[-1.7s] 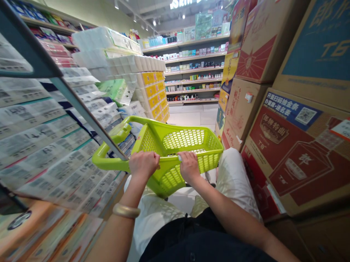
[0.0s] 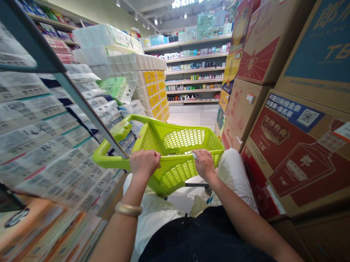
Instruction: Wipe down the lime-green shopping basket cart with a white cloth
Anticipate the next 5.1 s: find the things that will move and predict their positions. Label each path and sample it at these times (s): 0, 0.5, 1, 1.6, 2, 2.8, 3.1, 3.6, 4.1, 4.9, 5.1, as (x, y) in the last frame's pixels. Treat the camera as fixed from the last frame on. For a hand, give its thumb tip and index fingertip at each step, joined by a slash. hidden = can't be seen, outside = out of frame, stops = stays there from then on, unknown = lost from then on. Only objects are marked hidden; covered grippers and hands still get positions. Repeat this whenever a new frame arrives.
white cloth: (194, 156) (177, 158) (210, 154) (184, 162) (197, 166) (189, 166) (186, 166) (194, 165) (212, 166) (207, 161) (193, 161)
left hand: (155, 152)/(153, 157) (156, 152)/(153, 158) (152, 151)/(149, 156) (173, 152)/(171, 157) (171, 152)/(168, 158) stops
right hand: (197, 158)/(191, 153) (179, 161)/(173, 155) (212, 157)/(206, 151) (188, 165)/(180, 159) (200, 166)/(193, 162) (193, 166)/(185, 162) (190, 168)/(181, 163) (198, 167)/(190, 162) (214, 167)/(208, 162) (209, 164)/(203, 159) (196, 165)/(189, 156)

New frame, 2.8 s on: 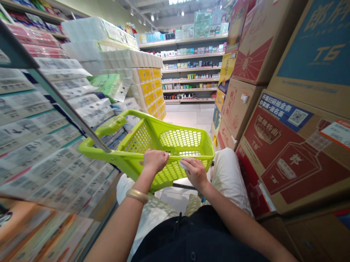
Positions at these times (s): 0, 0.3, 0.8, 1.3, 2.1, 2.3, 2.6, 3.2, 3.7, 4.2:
white cloth: (184, 165) (180, 166) (189, 164) (207, 165) (201, 160) (188, 161) (177, 161) (186, 160) (207, 161) (201, 169)
left hand: (166, 153)/(163, 159) (166, 153)/(163, 159) (167, 153)/(164, 159) (166, 153)/(164, 159) (166, 153)/(163, 159) (167, 154)/(163, 160) (165, 154)/(162, 160) (166, 154)/(163, 160) (165, 152)/(162, 158) (161, 148)/(161, 149)
right hand: (187, 166)/(179, 162) (184, 168)/(176, 163) (192, 167)/(185, 162) (208, 166)/(203, 162) (203, 164)/(197, 159) (190, 164)/(183, 156) (180, 163)/(173, 156) (190, 163)/(184, 155) (210, 164)/(204, 156) (206, 173)/(198, 162)

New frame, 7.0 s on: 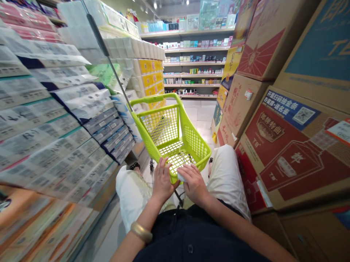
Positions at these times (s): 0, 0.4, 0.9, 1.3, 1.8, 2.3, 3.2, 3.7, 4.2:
white cloth: (182, 176) (212, 163) (193, 175) (191, 175) (197, 173) (201, 170) (201, 169) (209, 162) (201, 168)
right hand: (187, 180)/(176, 170) (212, 167)/(209, 163) (197, 174)/(191, 172) (194, 177)/(187, 172) (198, 174)/(193, 168) (202, 170)/(197, 166) (202, 171)/(198, 164) (209, 163)/(206, 159) (202, 170)/(197, 164)

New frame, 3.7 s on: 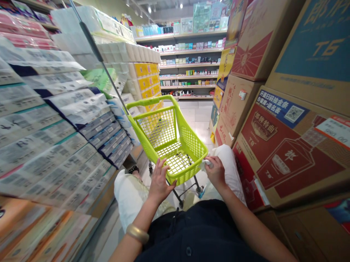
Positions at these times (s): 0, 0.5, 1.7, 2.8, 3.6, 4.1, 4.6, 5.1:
white cloth: (207, 162) (200, 169) (203, 160) (184, 175) (187, 173) (187, 176) (186, 175) (189, 154)
left hand: (174, 178)/(171, 170) (174, 178)/(171, 169) (175, 180)/(172, 171) (173, 180)/(170, 171) (170, 179)/(166, 169) (155, 180)/(153, 167) (178, 169)/(182, 166) (177, 173)/(181, 169)
right hand: (207, 163)/(204, 160) (200, 170)/(195, 165) (205, 164)/(198, 156) (189, 177)/(178, 170) (190, 176)/(180, 167) (192, 181)/(181, 173) (190, 182)/(181, 177) (191, 163)/(183, 156)

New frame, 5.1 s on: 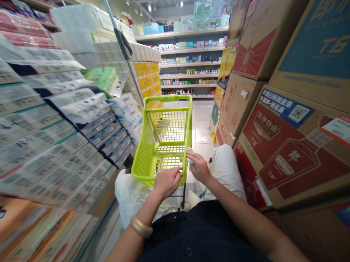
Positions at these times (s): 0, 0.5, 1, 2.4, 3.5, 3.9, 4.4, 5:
white cloth: (190, 154) (189, 167) (187, 152) (186, 145) (184, 165) (186, 145) (186, 154) (185, 166)
left hand: (178, 173)/(182, 169) (178, 175)/(181, 173) (179, 178)/(184, 173) (180, 180)/(183, 177) (182, 180)/(182, 181) (182, 179)/(185, 173) (181, 182)/(182, 180) (182, 183)/(182, 182)
right hand: (192, 163)/(184, 156) (192, 178)/(184, 170) (190, 158)/(180, 154) (182, 152)/(179, 145) (183, 171)/(180, 158) (184, 148)/(183, 137) (183, 160)/(183, 146) (183, 173)/(185, 156)

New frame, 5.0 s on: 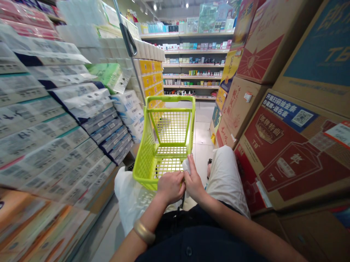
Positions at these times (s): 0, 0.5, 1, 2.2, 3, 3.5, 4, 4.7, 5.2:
lime-green shopping basket cart: (167, 144) (166, 143) (166, 144) (166, 145) (166, 147) (168, 145) (172, 146) stops
white cloth: (186, 165) (188, 151) (187, 145) (186, 153) (188, 150) (184, 155) (178, 162) (188, 154) (201, 138)
left hand: (184, 182)/(183, 181) (183, 181)/(184, 178) (182, 184)/(185, 176) (182, 184)/(184, 178) (183, 189)/(185, 183) (168, 187)/(169, 186) (168, 162)/(169, 153) (176, 174)/(176, 172) (176, 175)/(174, 172)
right hand: (184, 172)/(187, 156) (185, 155)/(189, 143) (187, 147)/(186, 141) (184, 162)/(179, 153) (186, 156)/(183, 156) (176, 167)/(173, 165) (168, 178)/(163, 167) (178, 162)/(176, 159) (191, 145)/(189, 144)

